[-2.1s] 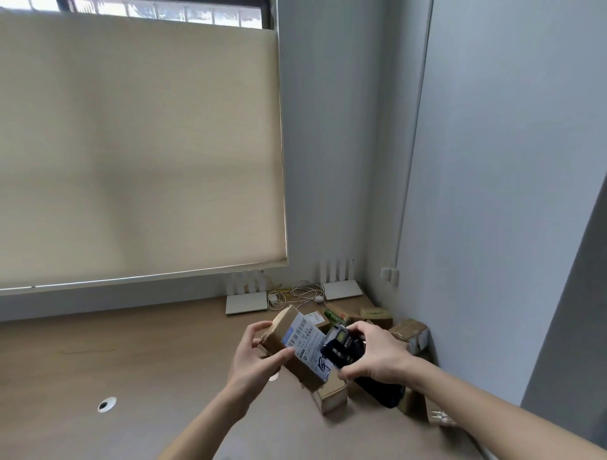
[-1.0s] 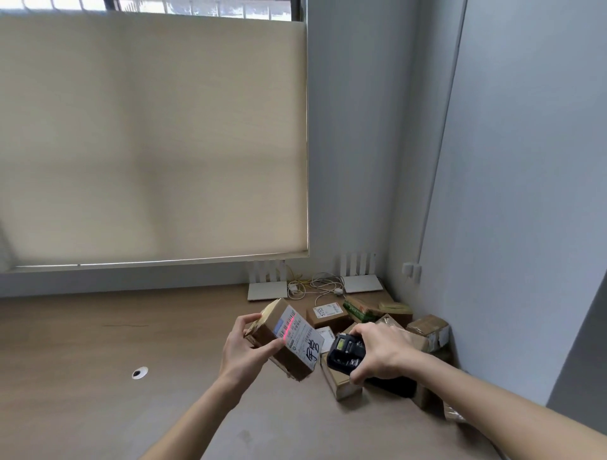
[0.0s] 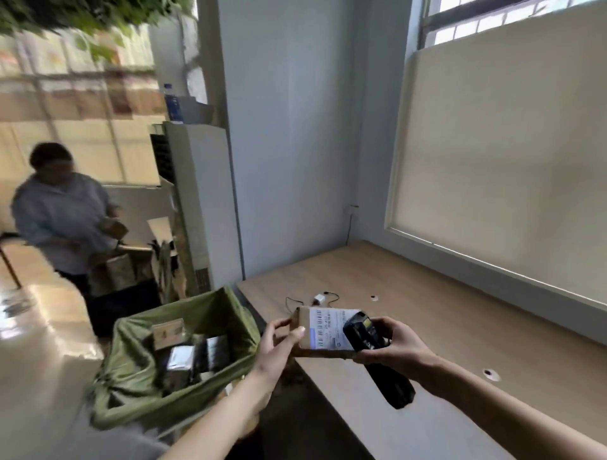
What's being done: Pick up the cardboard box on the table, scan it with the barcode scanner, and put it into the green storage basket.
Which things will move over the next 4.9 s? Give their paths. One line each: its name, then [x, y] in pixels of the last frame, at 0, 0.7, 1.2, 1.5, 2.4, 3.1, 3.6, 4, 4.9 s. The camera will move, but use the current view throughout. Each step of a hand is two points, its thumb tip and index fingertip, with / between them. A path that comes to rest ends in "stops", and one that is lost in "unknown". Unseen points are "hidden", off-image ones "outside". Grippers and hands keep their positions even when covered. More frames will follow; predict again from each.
black handheld barcode scanner: [378, 359] [220, 329] [229, 321] [232, 317] [364, 301] outside hidden hidden outside
small cardboard box with blue-marked label and handwriting: [324, 332] [176, 328] [197, 314] [210, 314] hidden hidden hidden hidden hidden
left hand: [307, 329]/[295, 322] [171, 336]/[159, 339] [196, 314]/[186, 318] [200, 314]/[193, 319] [321, 269]/[323, 264] outside outside outside outside
right hand: [358, 362]/[364, 331] [202, 333]/[213, 318] [216, 323]/[224, 312] [218, 319]/[228, 308] [346, 296]/[365, 286] outside unknown

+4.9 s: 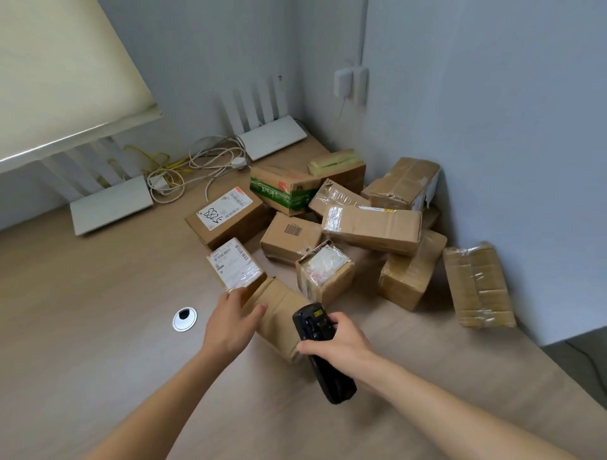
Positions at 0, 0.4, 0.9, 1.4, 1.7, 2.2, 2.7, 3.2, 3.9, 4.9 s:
black handheld barcode scanner: [323, 353] [335, 359] [343, 387] hidden hidden hidden hidden hidden hidden hidden
wide cardboard box with white label: [280, 316] [284, 350] [273, 349] outside hidden hidden hidden hidden hidden hidden
left hand: [264, 301]/[249, 290] [257, 310]/[257, 318] [238, 366]/[228, 329] unknown
right hand: [295, 349]/[319, 320] [307, 351]/[329, 326] [302, 374]/[336, 325] unknown

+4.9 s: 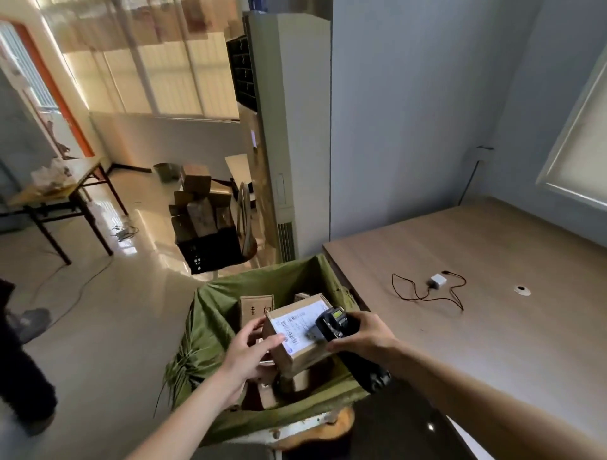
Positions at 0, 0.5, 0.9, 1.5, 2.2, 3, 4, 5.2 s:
black handheld barcode scanner: [353, 349] [354, 337] [371, 328] outside hidden hidden hidden hidden
wide cardboard box with white label: [301, 334] [312, 369] stops
left hand: [284, 339]/[271, 319] [295, 329]/[282, 323] [297, 310]/[294, 302] [520, 316]/[504, 291] unknown
right hand: [324, 351]/[332, 329] [335, 340]/[342, 320] [350, 332]/[358, 310] outside unknown

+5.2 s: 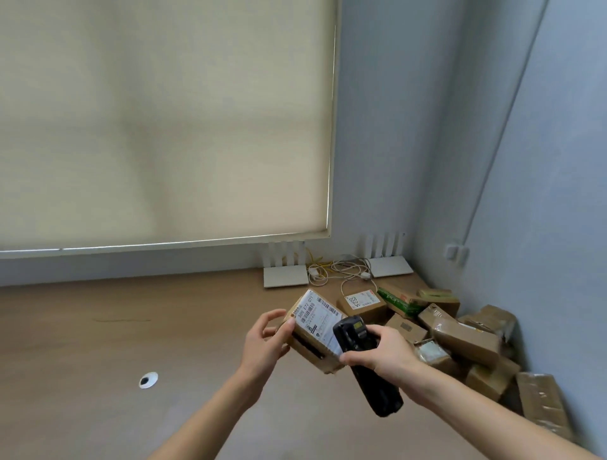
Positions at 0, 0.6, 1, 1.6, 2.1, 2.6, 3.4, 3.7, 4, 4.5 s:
black handheld barcode scanner: [367, 366] [384, 360] [392, 377] [354, 401] outside hidden hidden hidden hidden hidden
small cardboard box with white label: [317, 330] [264, 332] [257, 350] [201, 394] outside hidden hidden hidden hidden hidden
left hand: [295, 324]/[291, 317] [237, 298]/[234, 288] [231, 307]/[227, 294] [174, 341]/[173, 327] outside unknown
right hand: [338, 364]/[348, 335] [344, 377]/[356, 345] [350, 406]/[362, 362] [307, 434]/[317, 378] outside unknown

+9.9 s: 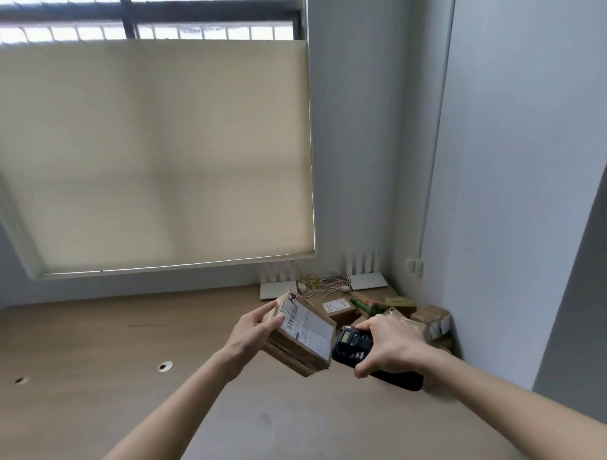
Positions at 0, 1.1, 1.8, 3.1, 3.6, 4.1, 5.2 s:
black handheld barcode scanner: [376, 359] outside outside outside outside [182, 459] [437, 351]
taped cardboard box with barcode label: [298, 334] outside hidden hidden hidden hidden hidden
left hand: [284, 313]/[280, 301] outside unknown
right hand: [352, 371]/[354, 341] outside unknown

